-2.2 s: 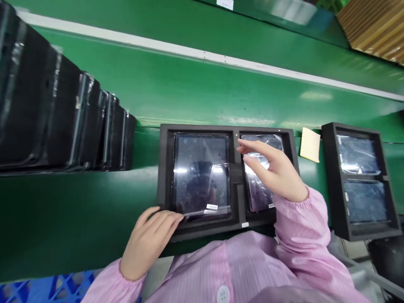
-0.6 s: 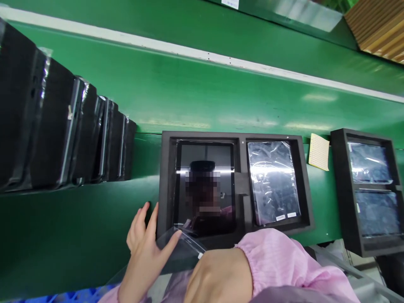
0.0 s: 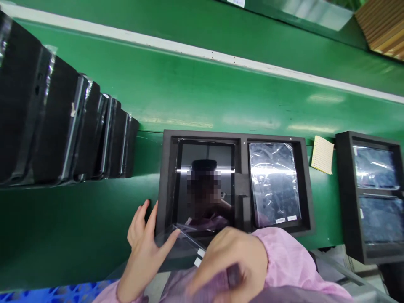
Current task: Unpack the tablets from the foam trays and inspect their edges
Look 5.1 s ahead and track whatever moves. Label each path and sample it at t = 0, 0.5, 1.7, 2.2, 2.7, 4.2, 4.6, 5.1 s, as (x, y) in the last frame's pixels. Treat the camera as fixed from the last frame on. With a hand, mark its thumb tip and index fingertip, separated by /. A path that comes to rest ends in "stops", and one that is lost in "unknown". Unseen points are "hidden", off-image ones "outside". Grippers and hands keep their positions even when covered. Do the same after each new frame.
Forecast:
dark gray tablet: (275, 183) (275, 183) (275, 183) (275, 183) (275, 183) (275, 183) (275, 183) (283, 181)
clear protective film with labels: (169, 263) hidden (203, 185) (197, 181) stops
clear protective film with labels: (275, 183) (275, 183) (275, 183) (275, 183) (275, 183) (227, 220) (271, 182) (282, 179)
right hand: (208, 292)/(198, 284) (235, 188)/(231, 171) (241, 235)/(233, 234) (325, 211)/(314, 207) (335, 211)/(325, 204) (293, 271)/(278, 274) (311, 208)/(315, 192) (285, 198)/(281, 178)

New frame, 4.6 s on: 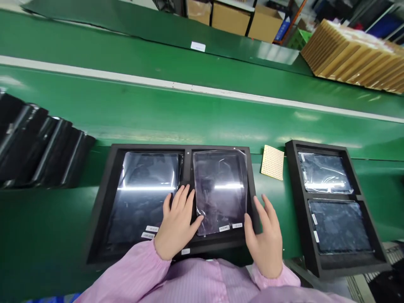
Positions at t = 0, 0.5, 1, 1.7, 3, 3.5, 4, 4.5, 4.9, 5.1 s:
dark gray tablet: (144, 198) (144, 198) (144, 198) (144, 208) (81, 230) (154, 196) (153, 193) (152, 191) (154, 184) (151, 188)
dark gray tablet: (220, 191) (225, 189) (149, 216) (146, 198) (43, 249) (137, 200) (137, 196) (132, 195) (134, 188) (129, 193)
clear protective film with labels: (220, 191) (226, 188) (152, 213) (148, 196) (48, 240) (133, 195) (135, 193) (130, 193) (130, 189) (126, 192)
left hand: (196, 211)/(195, 191) (216, 206)/(208, 183) (117, 229)/(133, 206) (121, 194)/(127, 182) unknown
right hand: (246, 215)/(246, 197) (230, 207)/(235, 187) (175, 208)/(188, 197) (173, 186)/(177, 186) outside/(45, 246) (132, 254)/(133, 191) (138, 244)/(123, 197) (137, 260)/(114, 200) (123, 273)/(122, 181) outside/(121, 183)

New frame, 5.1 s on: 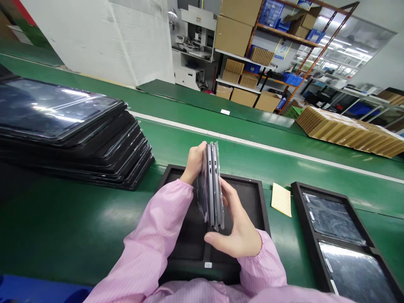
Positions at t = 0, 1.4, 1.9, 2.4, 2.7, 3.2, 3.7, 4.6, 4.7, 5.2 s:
dark gray tablet: (217, 185) (218, 182) (219, 182) (221, 184) (223, 185) (221, 190) (227, 194) (227, 201) (227, 201) (222, 216)
dark gray tablet: (208, 185) (207, 182) (208, 182) (209, 185) (210, 186) (209, 191) (214, 194) (215, 198) (215, 199) (212, 213)
clear protective film with labels: (202, 187) (202, 184) (203, 184) (203, 185) (204, 187) (203, 191) (208, 194) (209, 198) (208, 198) (206, 211)
left hand: (207, 138)/(207, 159) (205, 136)/(204, 158) (205, 137)/(204, 158) (206, 135)/(204, 161) (206, 135)/(208, 160) (209, 139)/(208, 163) (213, 144)/(215, 159) (212, 146)/(213, 163) (211, 148)/(212, 163) (211, 152)/(214, 170)
right hand: (202, 235)/(215, 176) (203, 227)/(215, 178) (203, 228)/(215, 177) (207, 225)/(215, 178) (212, 225)/(219, 180) (210, 236)/(217, 185) (222, 220)/(222, 182) (220, 233)/(222, 189) (219, 234)/(222, 189) (211, 254)/(217, 194)

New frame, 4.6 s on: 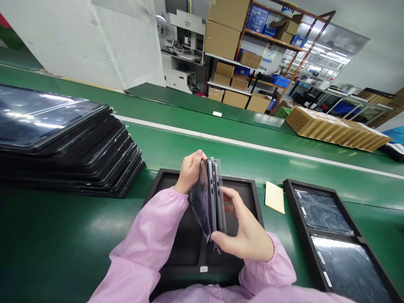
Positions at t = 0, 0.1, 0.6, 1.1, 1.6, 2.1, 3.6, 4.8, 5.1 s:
dark gray tablet: (218, 202) (218, 203) (214, 218) (215, 220) (214, 221) (214, 219) (194, 213) (201, 208) (210, 216)
dark gray tablet: (206, 200) (206, 201) (203, 215) (204, 217) (204, 218) (204, 216) (188, 213) (193, 210) (202, 217)
clear protective film with labels: (200, 200) (200, 201) (198, 214) (198, 215) (198, 217) (198, 214) (183, 216) (189, 215) (196, 221)
left hand: (201, 148)/(204, 165) (201, 150)/(203, 165) (201, 154)/(205, 172) (202, 155)/(205, 173) (202, 156)/(206, 174) (203, 155)/(206, 173) (183, 165)/(189, 171) (184, 158)/(194, 162) (195, 166)/(201, 168)
right hand: (212, 235)/(213, 190) (212, 237)/(213, 191) (203, 258)/(208, 196) (203, 257)/(208, 197) (206, 256)/(207, 198) (204, 255)/(206, 195) (177, 289)/(190, 206) (188, 281)/(195, 202) (196, 288)/(204, 210)

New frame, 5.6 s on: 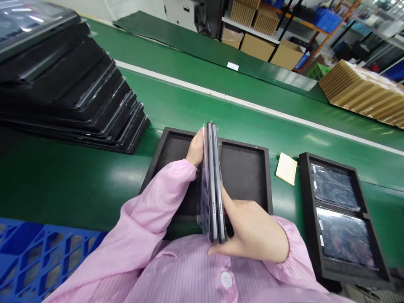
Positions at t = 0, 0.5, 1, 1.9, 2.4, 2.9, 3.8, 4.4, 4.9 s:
dark gray tablet: (218, 183) (226, 180) (227, 183) (232, 181) (233, 184) (223, 191) (223, 194) (223, 195) (224, 189)
dark gray tablet: (210, 183) (216, 182) (216, 185) (220, 183) (221, 186) (214, 190) (215, 193) (215, 194) (215, 189)
clear protective film with labels: (204, 185) (212, 185) (212, 186) (217, 186) (217, 188) (208, 190) stops
left hand: (203, 125)/(214, 131) (204, 126)/(210, 135) (206, 126)/(210, 138) (210, 129)/(211, 140) (210, 129)/(213, 140) (210, 127)/(218, 136) (209, 127)/(217, 136) (209, 128)/(219, 138) (208, 127)/(214, 139)
right hand: (207, 259)/(212, 178) (235, 230)/(216, 187) (231, 217)/(217, 185) (241, 226)/(217, 194) (239, 203)/(216, 184) (221, 187)/(215, 197) (225, 209)/(210, 193) (223, 245)/(208, 182) (226, 215)/(209, 195)

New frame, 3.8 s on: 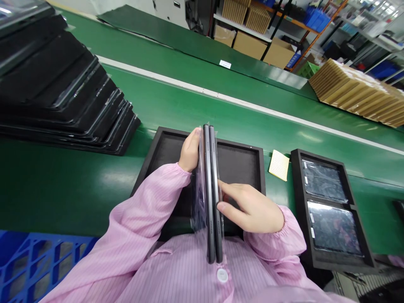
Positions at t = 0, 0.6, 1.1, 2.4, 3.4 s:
dark gray tablet: (215, 192) (215, 193) (216, 188) (213, 197) (214, 214)
dark gray tablet: (207, 192) (207, 193) (207, 188) (205, 196) (204, 214)
clear protective film with labels: (201, 190) (200, 191) (201, 189) (199, 194) (196, 212)
left hand: (199, 125)/(209, 134) (200, 126)/(210, 136) (199, 125)/(206, 138) (198, 125)/(208, 137) (201, 137)/(211, 150)
right hand: (216, 207)/(202, 192) (215, 243)/(200, 181) (218, 213)/(201, 194) (211, 206)/(200, 174) (204, 275)/(201, 186)

